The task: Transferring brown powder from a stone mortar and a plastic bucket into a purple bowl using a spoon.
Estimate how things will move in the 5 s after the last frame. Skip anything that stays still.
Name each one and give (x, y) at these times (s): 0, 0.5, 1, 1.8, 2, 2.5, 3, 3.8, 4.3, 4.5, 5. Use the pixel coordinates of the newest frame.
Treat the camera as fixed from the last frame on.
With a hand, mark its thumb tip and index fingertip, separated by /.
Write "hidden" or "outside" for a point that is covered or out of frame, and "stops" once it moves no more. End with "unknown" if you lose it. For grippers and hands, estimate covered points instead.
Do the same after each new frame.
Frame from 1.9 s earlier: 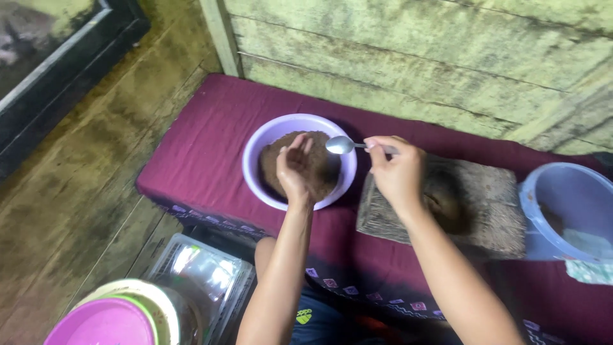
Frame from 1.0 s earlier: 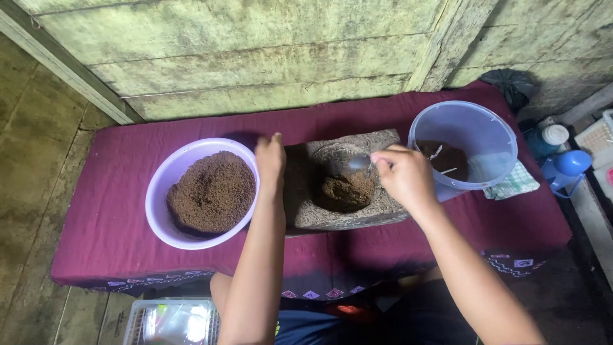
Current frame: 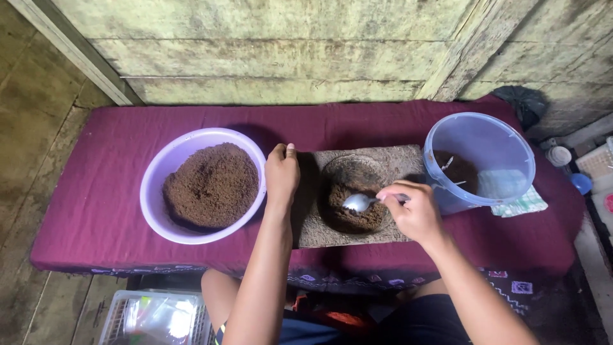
metal spoon: (374, 199) (375, 205) (373, 206) (384, 190) (380, 200) (372, 205) (376, 196) (391, 181) (391, 173) (399, 171) (448, 155)
left hand: (290, 146)/(296, 152) (290, 148)/(297, 155) (290, 149)/(296, 156) (289, 150)/(297, 158) (290, 151)/(297, 158) (290, 151)/(297, 158) (290, 150)/(296, 157) (294, 141)/(298, 146) (288, 122)/(290, 122) (287, 118)/(294, 117) (325, 147)/(359, 134)
right hand: (384, 196)/(377, 199) (386, 196)/(384, 206) (382, 195)/(381, 206) (395, 189)/(390, 196) (387, 192)/(385, 199) (379, 202)/(374, 209) (394, 186)/(382, 188) (417, 169)/(402, 171) (423, 162)/(407, 163) (433, 160)/(417, 161) (493, 149)/(478, 148)

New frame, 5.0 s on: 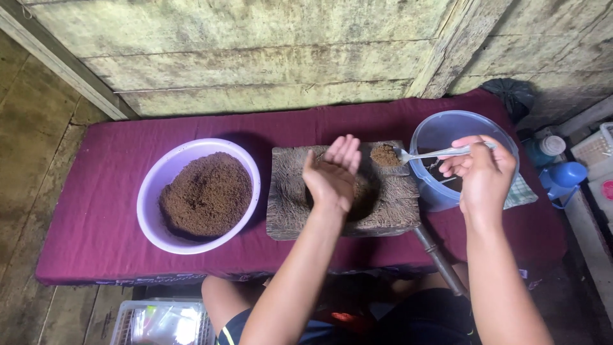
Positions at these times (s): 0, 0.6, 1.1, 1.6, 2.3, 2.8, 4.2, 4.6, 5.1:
metal spoon: (429, 154) (432, 154) (342, 135) (200, 163) (287, 152) (388, 165) (362, 189) (356, 180) (354, 184)
left hand: (310, 152)/(344, 138) (339, 156)/(377, 143) (256, 149)/(288, 127) (110, 227)/(136, 196) (187, 172)/(213, 149) (279, 130)/(283, 117) (278, 159)/(283, 159) (283, 157)/(285, 157) (283, 153)/(284, 154)
right hand: (472, 147)/(457, 146) (478, 143)/(461, 144) (378, 115)/(365, 119) (224, 156)/(207, 154) (322, 141)/(305, 140) (420, 166)/(404, 162) (386, 192)/(375, 191) (364, 185)/(353, 185) (361, 189)/(353, 191)

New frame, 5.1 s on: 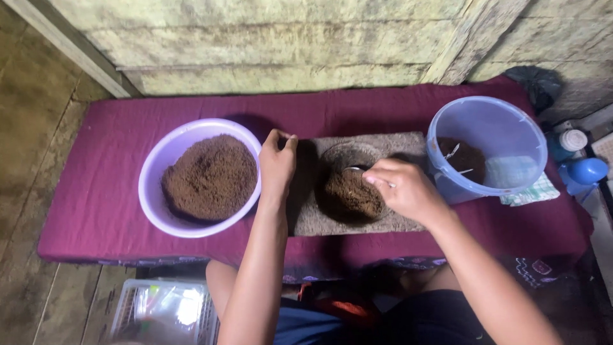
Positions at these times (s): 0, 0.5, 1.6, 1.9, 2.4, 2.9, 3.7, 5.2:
metal spoon: (367, 173) (374, 178) (371, 193) (380, 177) (367, 176) (360, 175) (369, 186) (365, 198)
left hand: (293, 138)/(293, 140) (294, 139)/(296, 139) (293, 143)/(295, 143) (293, 143)/(295, 144) (294, 143)/(295, 144) (293, 143)/(294, 143) (279, 130)/(289, 136) (284, 126)/(284, 132)
right hand: (373, 179)/(365, 181) (382, 175)/(378, 180) (378, 185)/(375, 195) (387, 175)/(381, 181) (376, 181)/(367, 182) (371, 185)/(361, 184) (376, 188)/(368, 193) (373, 199)/(367, 198)

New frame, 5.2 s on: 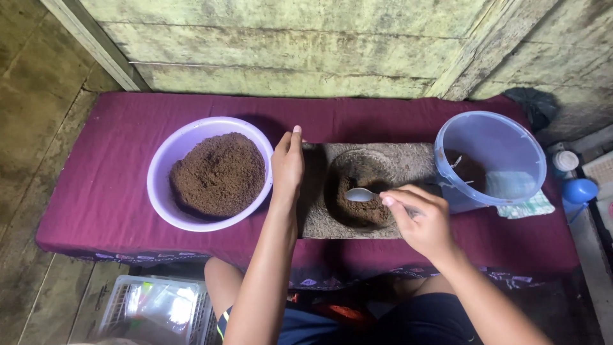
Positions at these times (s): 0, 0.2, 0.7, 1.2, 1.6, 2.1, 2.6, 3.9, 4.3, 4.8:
metal spoon: (377, 196) (376, 213) (393, 202) (395, 197) (377, 195) (368, 208) (384, 181) (377, 184) (379, 182) (377, 177)
left hand: (300, 124)/(297, 130) (298, 130)/(304, 144) (298, 132)/(304, 147) (298, 130)/(304, 144) (298, 131)/(304, 145) (298, 131)/(303, 145) (297, 129)/(303, 143) (301, 133)/(304, 148) (306, 143)/(306, 144) (304, 147)/(306, 145)
right hand: (385, 198)/(379, 197) (384, 210)/(375, 212) (404, 195)/(393, 198) (404, 189)/(396, 191) (389, 188)/(383, 187) (380, 204)/(371, 206) (390, 182)/(381, 181) (384, 182)/(378, 182) (385, 181)/(384, 177) (382, 183)/(375, 180)

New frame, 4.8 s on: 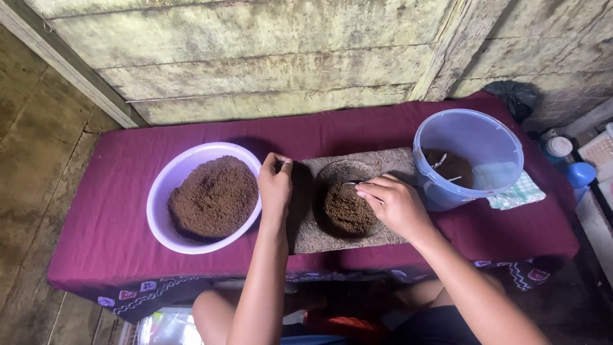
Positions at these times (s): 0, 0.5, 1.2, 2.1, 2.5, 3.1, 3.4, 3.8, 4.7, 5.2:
metal spoon: (358, 186) (361, 191) (359, 186) (373, 192) (348, 212) (369, 202) (359, 211) (365, 194) (355, 201) (344, 201)
right hand: (364, 192)/(357, 189) (366, 194)/(359, 194) (364, 187)/(359, 186) (375, 191)/(381, 201) (354, 206)/(346, 216) (376, 198)/(369, 200) (372, 203)/(360, 207) (370, 195)/(362, 200) (359, 204)/(353, 201) (346, 206)/(341, 203)

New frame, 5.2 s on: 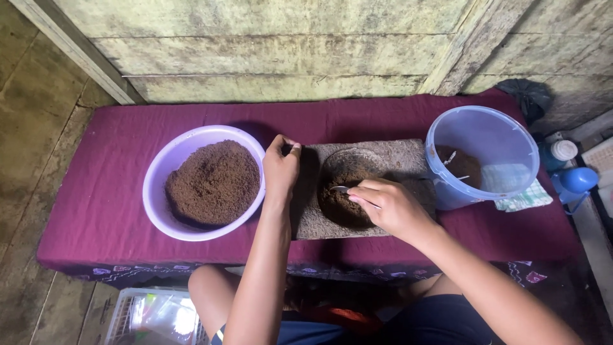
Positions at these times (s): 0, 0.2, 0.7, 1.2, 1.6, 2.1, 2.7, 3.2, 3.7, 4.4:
metal spoon: (352, 194) (354, 193) (376, 195) (364, 195) (352, 194) (358, 194) (380, 175) (371, 181) (380, 196) (377, 176)
right hand: (354, 199)/(349, 195) (358, 197)/(351, 198) (379, 198)/(373, 199) (370, 197)/(362, 197) (356, 197)/(349, 197) (363, 196)/(355, 198) (386, 178)/(380, 176) (375, 183)/(370, 183) (392, 205)/(378, 205) (379, 170)/(385, 184)

